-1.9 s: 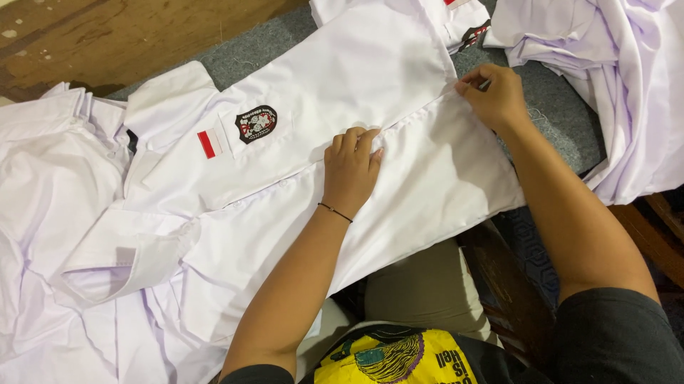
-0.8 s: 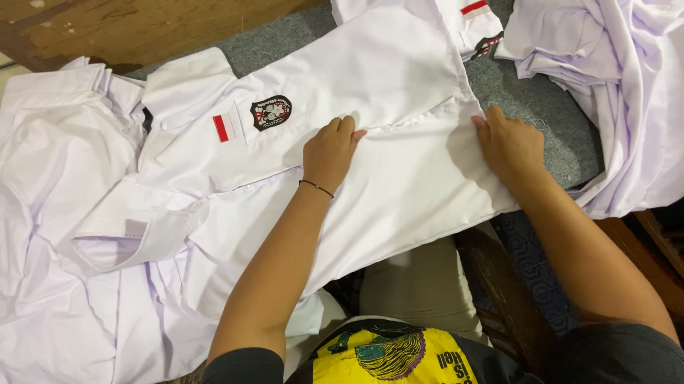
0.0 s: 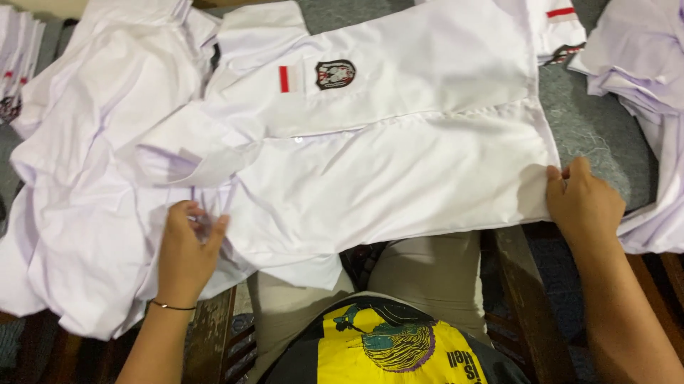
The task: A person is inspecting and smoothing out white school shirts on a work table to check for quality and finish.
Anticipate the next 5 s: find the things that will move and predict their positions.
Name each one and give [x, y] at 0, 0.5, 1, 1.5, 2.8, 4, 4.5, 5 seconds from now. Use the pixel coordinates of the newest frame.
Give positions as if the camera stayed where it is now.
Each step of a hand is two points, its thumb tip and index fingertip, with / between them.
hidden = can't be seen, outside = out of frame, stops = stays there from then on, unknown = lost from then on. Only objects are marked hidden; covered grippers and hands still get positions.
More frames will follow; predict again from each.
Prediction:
white school shirt with badge and flag patch: [358, 126] [354, 131] [369, 125] [353, 129] [340, 138] [328, 137] stops
left hand: [227, 218]/[201, 208] [228, 238]/[233, 233] [211, 183]/[186, 167] [170, 152]/[150, 169] [211, 245]/[219, 225] [251, 249]/[238, 192] stops
right hand: [553, 169]/[570, 180] [558, 168]/[572, 172] [540, 114]/[559, 122] [537, 107]/[552, 115] [354, 151]/[338, 139] [254, 219]/[256, 218] [269, 217]/[269, 218] [264, 186]/[261, 183]

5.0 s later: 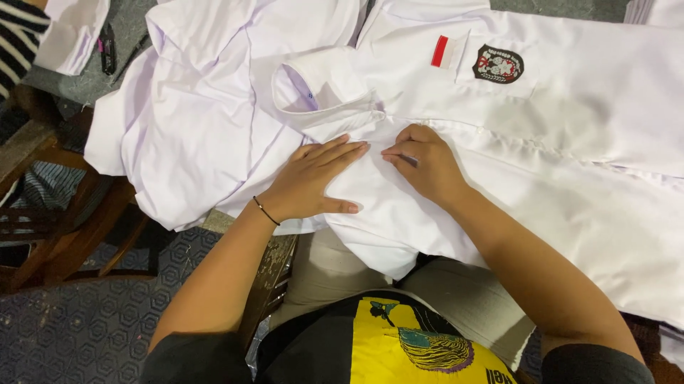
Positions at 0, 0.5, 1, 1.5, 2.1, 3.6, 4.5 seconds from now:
right hand: [388, 156]/[386, 152] [409, 260]/[397, 258] [402, 145]/[399, 135] [423, 118]/[421, 121] [412, 213]/[408, 197] [439, 304]/[448, 304] [436, 293]/[441, 293]

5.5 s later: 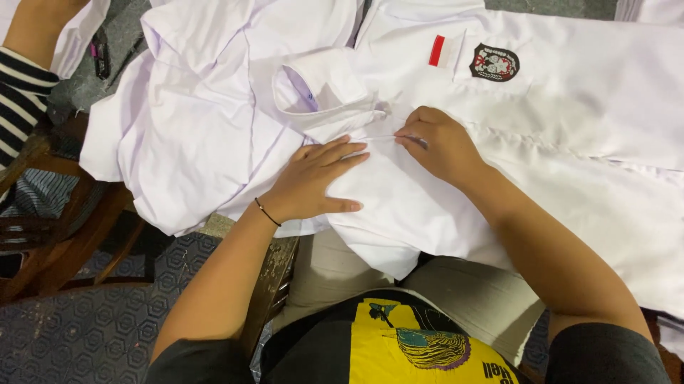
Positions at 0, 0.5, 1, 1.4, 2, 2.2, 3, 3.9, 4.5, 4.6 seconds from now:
white school shirt with badge and flag patch: [499, 137] [500, 138] [499, 139] [498, 138] [497, 142] [498, 141] [497, 144] [501, 144] [514, 142] [516, 141]
left hand: [361, 210]/[366, 159] [360, 210]/[365, 157] [344, 200]/[365, 152] [340, 201]/[362, 153] [326, 191]/[355, 149] [323, 184]/[360, 149] [328, 180]/[358, 150] [305, 139]/[320, 110] [342, 177]/[330, 143] [348, 191]/[339, 151]
right hand: [402, 140]/[400, 134] [426, 131]/[426, 127] [380, 201]/[372, 198] [370, 201]/[370, 195] [365, 215]/[366, 185] [332, 322]/[304, 300] [332, 279]/[334, 218] [330, 227]/[334, 171] [486, 254]/[496, 205] [503, 282]/[516, 226]

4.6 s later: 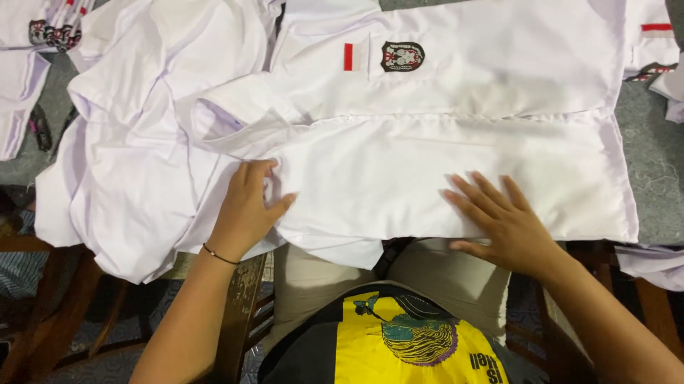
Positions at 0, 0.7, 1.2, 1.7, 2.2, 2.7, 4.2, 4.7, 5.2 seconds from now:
white school shirt with badge and flag patch: [422, 119] [430, 120] [431, 115] [437, 120] [441, 119] [443, 119] [426, 115] [408, 117] [406, 115]
left hand: [290, 200]/[273, 166] [392, 172]/[401, 144] [360, 174]/[353, 139] [352, 179]/[340, 146] [392, 181]/[386, 148] [388, 181]/[387, 145] [298, 139]/[295, 108] [279, 166]/[287, 148] [281, 170]/[294, 154]
right hand: [450, 248]/[447, 195] [393, 187]/[399, 148] [525, 164]/[540, 127] [563, 148]/[591, 125] [529, 183]/[528, 157] [577, 146]/[602, 119] [360, 124]/[355, 113] [303, 121]/[287, 108] [298, 127]/[290, 115]

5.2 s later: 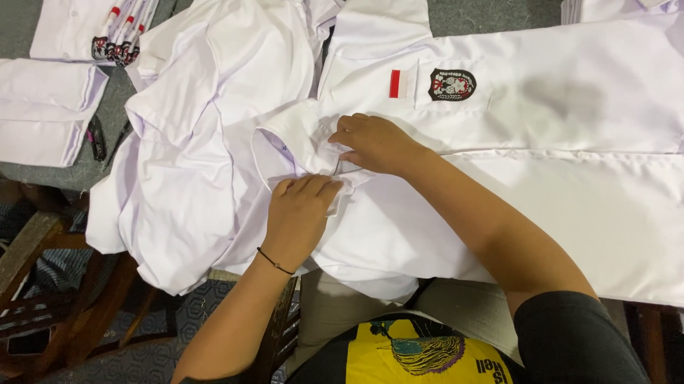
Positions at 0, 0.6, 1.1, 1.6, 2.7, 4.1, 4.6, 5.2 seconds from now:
left hand: [323, 200]/[338, 185] [328, 201]/[341, 187] [335, 207]/[351, 193] [331, 181]/[339, 178] [340, 155]/[331, 144] [341, 149]/[332, 139] [338, 147]/[329, 128] [341, 144]/[332, 129]
right hand: [343, 156]/[336, 143] [331, 160]/[335, 151] [338, 141]/[336, 139] [359, 114]/[358, 119] [357, 158]/[359, 149] [350, 145]/[352, 142] [346, 155]/[349, 141] [344, 148]/[349, 140]

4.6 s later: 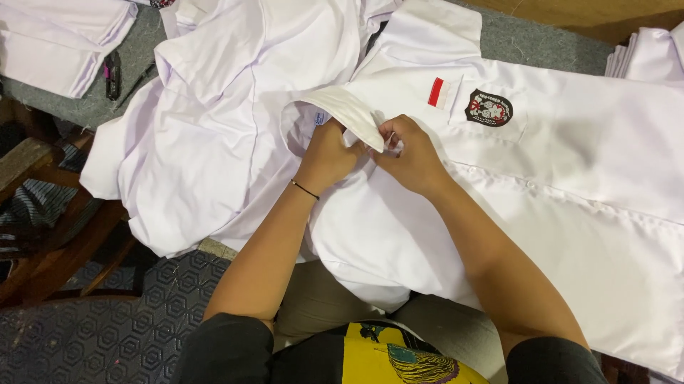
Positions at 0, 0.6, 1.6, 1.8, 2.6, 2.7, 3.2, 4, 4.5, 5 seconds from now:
left hand: [367, 142]/[362, 120] [373, 140]/[365, 122] [369, 147]/[370, 132] [357, 141]/[361, 140] [357, 143]/[365, 138] [357, 142]/[367, 136] [357, 140]/[367, 133] [324, 139]/[347, 146] [355, 157]/[367, 153] [348, 158]/[362, 156]
right hand: [373, 152]/[379, 138] [372, 145]/[380, 138] [380, 144]/[379, 142] [383, 144]/[380, 140] [382, 130]/[380, 134] [383, 129]/[380, 133] [382, 133]/[379, 136] [399, 150]/[396, 144] [383, 152]/[378, 147] [395, 142]/[393, 134]

